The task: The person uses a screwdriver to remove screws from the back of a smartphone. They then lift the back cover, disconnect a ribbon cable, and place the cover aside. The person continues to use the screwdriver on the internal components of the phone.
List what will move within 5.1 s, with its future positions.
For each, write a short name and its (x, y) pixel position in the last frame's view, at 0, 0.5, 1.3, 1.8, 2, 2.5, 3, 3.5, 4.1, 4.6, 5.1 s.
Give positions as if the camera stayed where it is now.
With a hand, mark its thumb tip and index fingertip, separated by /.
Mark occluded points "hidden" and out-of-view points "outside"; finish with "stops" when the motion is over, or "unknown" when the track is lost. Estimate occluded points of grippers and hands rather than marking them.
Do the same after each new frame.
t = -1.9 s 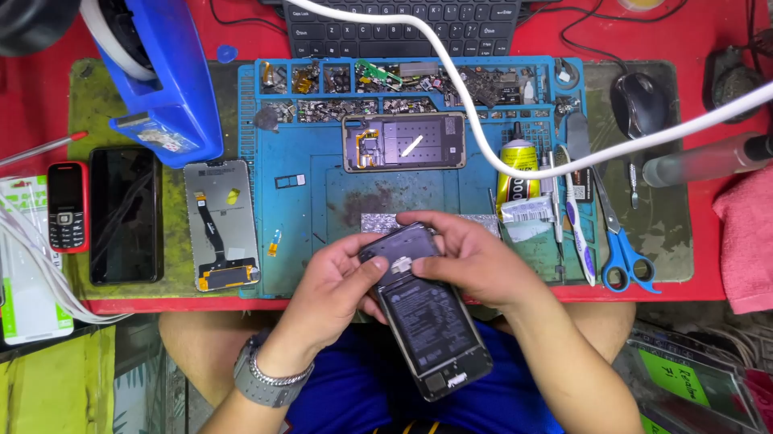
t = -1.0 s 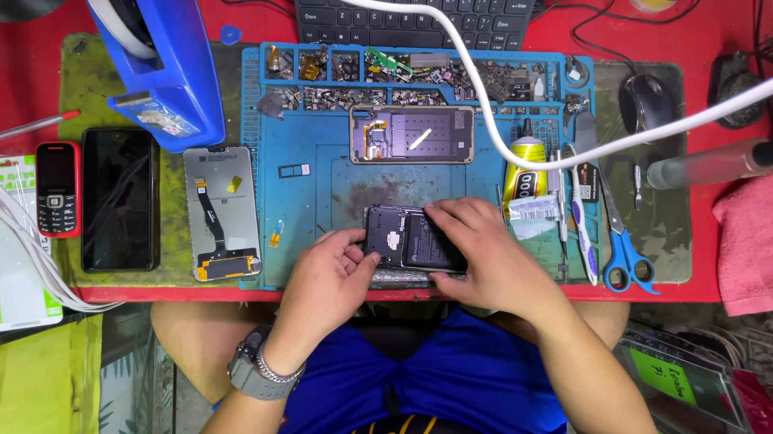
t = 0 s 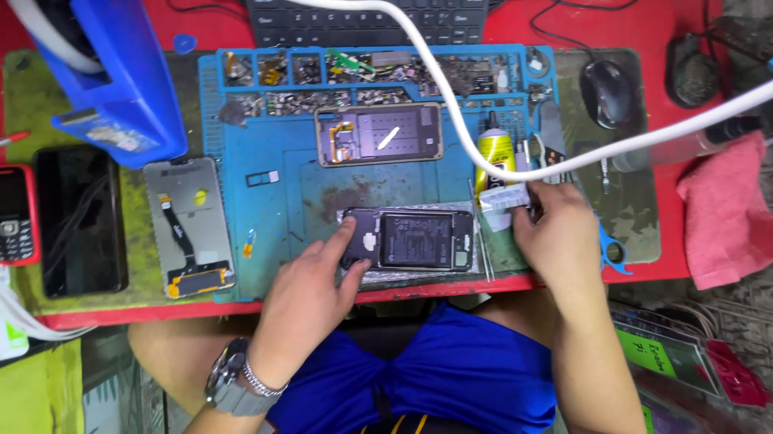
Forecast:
opened black smartphone with exposed battery: (408, 240) (409, 240) (405, 243) (404, 243) (400, 240) (406, 241) (406, 241) (406, 241) (385, 251) (395, 240) (405, 235)
gray precision screwdriver: hidden (576, 178) (449, 134) (452, 133) (452, 155) (455, 138) (484, 138) (499, 165) (412, 239) (383, 264) (411, 259)
left hand: (367, 267)/(351, 218) (363, 267)/(364, 232) (364, 268)/(361, 234) (364, 272)/(365, 242) (366, 262)/(369, 250) (386, 194)/(390, 191) (415, 156)/(410, 162) (412, 173)/(409, 171) (366, 252)/(360, 240) (350, 267)/(360, 246) (349, 269)/(355, 253)
right hand: (522, 211)/(523, 187) (618, 175)/(624, 158) (433, 150)/(467, 100) (436, 144)/(477, 96) (432, 166)/(485, 121) (438, 146)/(486, 108) (459, 142)/(524, 114) (480, 169)/(561, 137) (396, 255)/(438, 214) (375, 273)/(396, 246) (406, 271)/(440, 239)

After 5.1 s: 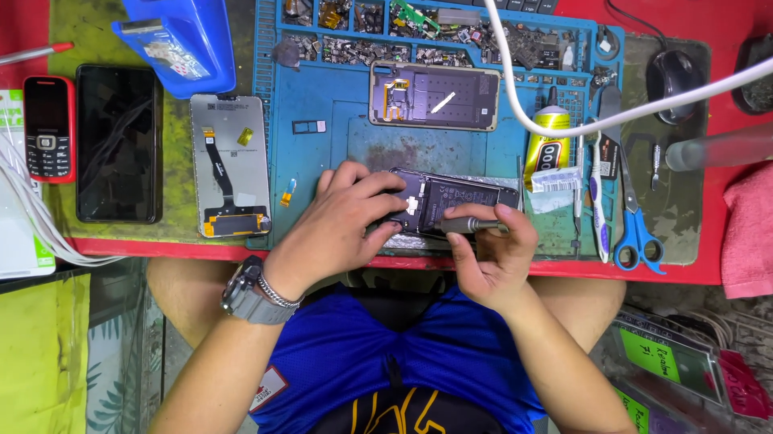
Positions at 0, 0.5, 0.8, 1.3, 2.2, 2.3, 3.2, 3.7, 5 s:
gray precision screwdriver: (466, 224) (441, 228) (404, 227) (402, 234) (399, 229) (399, 229) (530, 114) (520, 113) (478, 153)
left hand: (395, 229)/(404, 213) (394, 230)/(397, 223) (393, 229)/(395, 223) (393, 230)/(394, 224) (393, 230)/(392, 228) (392, 230)/(393, 227) (395, 231)/(403, 217) (424, 189)/(426, 178) (392, 200)/(396, 179)
right hand: (455, 237)/(504, 205) (429, 240)/(460, 210) (414, 246)/(396, 237) (418, 245)/(404, 239) (409, 246)/(388, 242) (413, 243)/(399, 239) (526, 118)/(571, 85) (511, 117)/(561, 77) (472, 167)/(519, 125)

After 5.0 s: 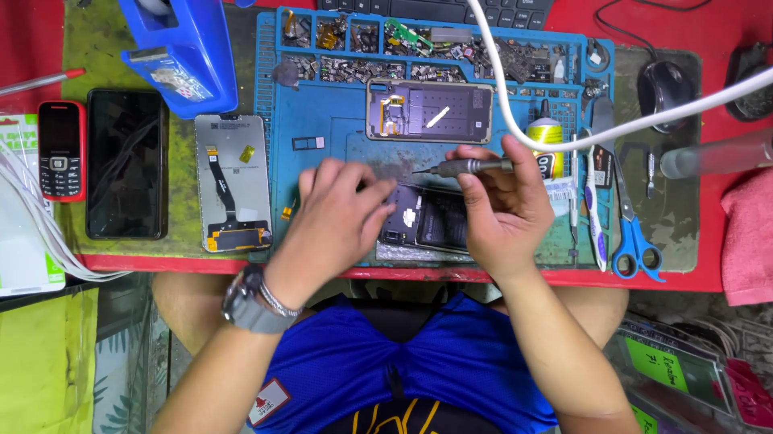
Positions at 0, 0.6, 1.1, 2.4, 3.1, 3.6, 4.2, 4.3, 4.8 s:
opened black smartphone with exposed battery: (440, 221) (427, 211) (437, 214) (447, 206) (441, 201) (427, 218) (420, 218) (418, 219) (425, 228)
gray precision screwdriver: (469, 166) (451, 168) (471, 185) (393, 222) (383, 224) (426, 173) (415, 170) (414, 169) (386, 174)
left hand: (388, 212)/(392, 192) (387, 218)/(390, 186) (394, 211)/(400, 201) (386, 242)/(397, 205) (383, 239)/(398, 205) (393, 236)/(397, 209) (393, 233)/(398, 210) (393, 234)/(398, 210) (392, 234)/(393, 222)
right hand: (464, 180)/(507, 138) (453, 180)/(494, 138) (469, 197)/(514, 160) (398, 230)/(389, 213) (394, 234)/(380, 230) (428, 182)/(444, 146) (419, 177)/(429, 143) (420, 177)/(429, 141) (390, 170)/(369, 162)

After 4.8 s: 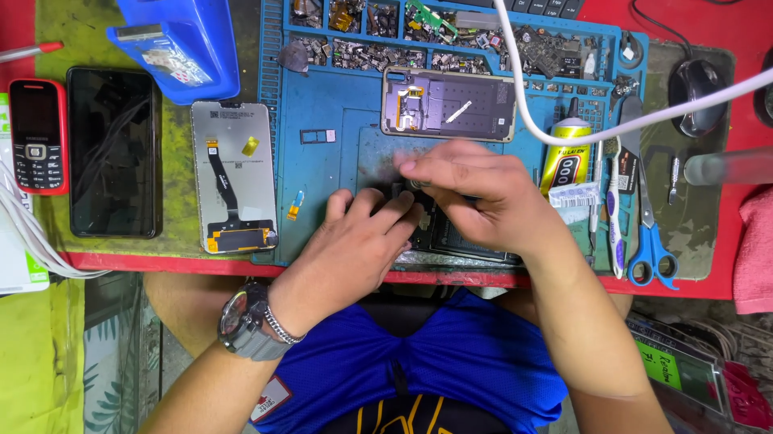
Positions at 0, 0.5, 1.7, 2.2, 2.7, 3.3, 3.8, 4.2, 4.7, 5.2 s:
opened black smartphone with exposed battery: (444, 234) (441, 233) (461, 223) (460, 224) (455, 226) (456, 232) (470, 221) stops
gray precision screwdriver: (413, 182) (404, 186) (503, 129) (499, 114) (496, 158) (476, 222) (473, 250) (459, 257) (442, 264) (437, 262)
left hand: (409, 240)/(409, 227) (407, 244)/(402, 234) (408, 245)/(418, 218) (405, 245)/(410, 225) (420, 211)/(419, 184) (428, 231)/(419, 231) (430, 273)/(433, 254) (427, 267)/(421, 259) (414, 267)/(427, 252) (414, 267)/(424, 255)
right hand: (416, 177)/(396, 169) (413, 178)/(406, 159) (487, 136)/(526, 98) (490, 118)/(534, 82) (484, 168)/(541, 122) (461, 238)/(499, 199) (462, 255)/(481, 229) (453, 257)/(455, 238) (461, 272)/(444, 275) (453, 268)/(440, 277)

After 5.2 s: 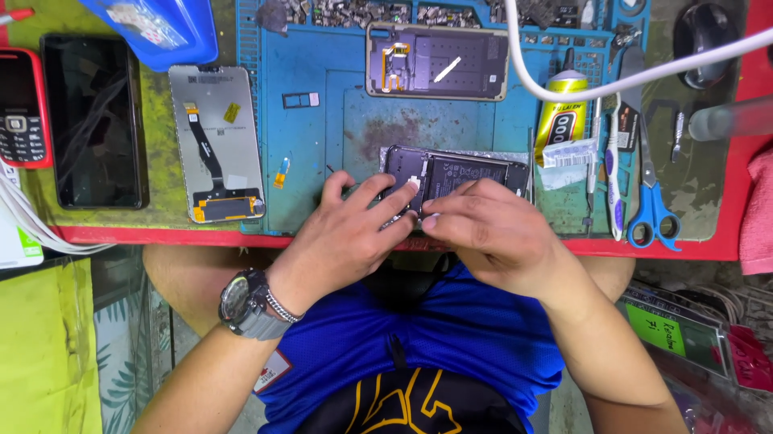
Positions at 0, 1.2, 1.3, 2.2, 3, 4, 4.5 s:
gray precision screwdriver: (418, 218) (522, 187) (523, 185) (415, 214) (410, 209) (374, 219) (376, 218)
left hand: (402, 231)/(411, 219) (421, 69)/(427, 75) (435, 79)/(427, 61) (378, 220)/(380, 213) (385, 227)/(383, 214) (375, 230)/(378, 217) (376, 225)/(378, 215)
right hand: (435, 225)/(420, 232) (517, 200)/(570, 160) (520, 199)/(576, 160) (422, 226)/(439, 191) (413, 217)/(412, 184) (389, 233)/(355, 233) (390, 227)/(359, 230)

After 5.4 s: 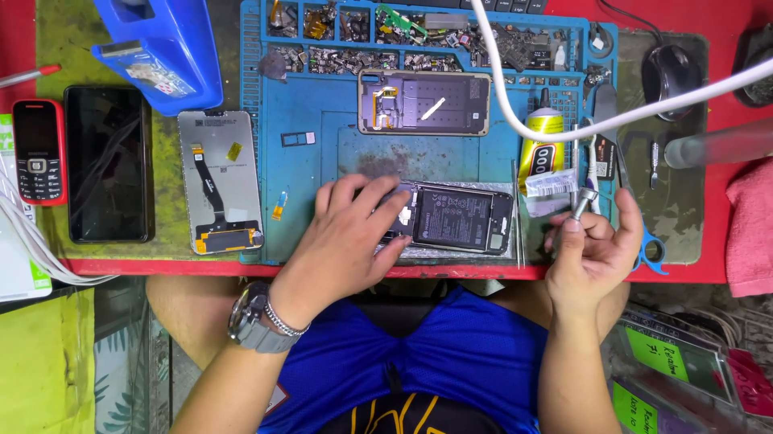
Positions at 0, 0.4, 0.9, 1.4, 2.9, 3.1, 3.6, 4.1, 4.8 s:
phone back cover with orange flex cable: (424, 102) (424, 102) (424, 102) (424, 102) (423, 104) (430, 102) (437, 116) (459, 134) (462, 175)
left hand: (405, 242)/(405, 196) (414, 251)/(412, 211) (418, 233)/(413, 210) (440, 120)/(427, 115) (372, 128)/(370, 52) (372, 128)/(372, 70) (360, 129)/(376, 84) (399, 166)/(401, 157) (407, 186)/(397, 190)
right hand: (574, 219)/(624, 195) (565, 218)/(611, 193) (567, 218)/(615, 192) (566, 217)/(612, 190) (541, 198)/(570, 171) (509, 194)/(526, 164) (483, 129)/(494, 92) (518, 166)/(525, 153) (510, 201)/(513, 182)

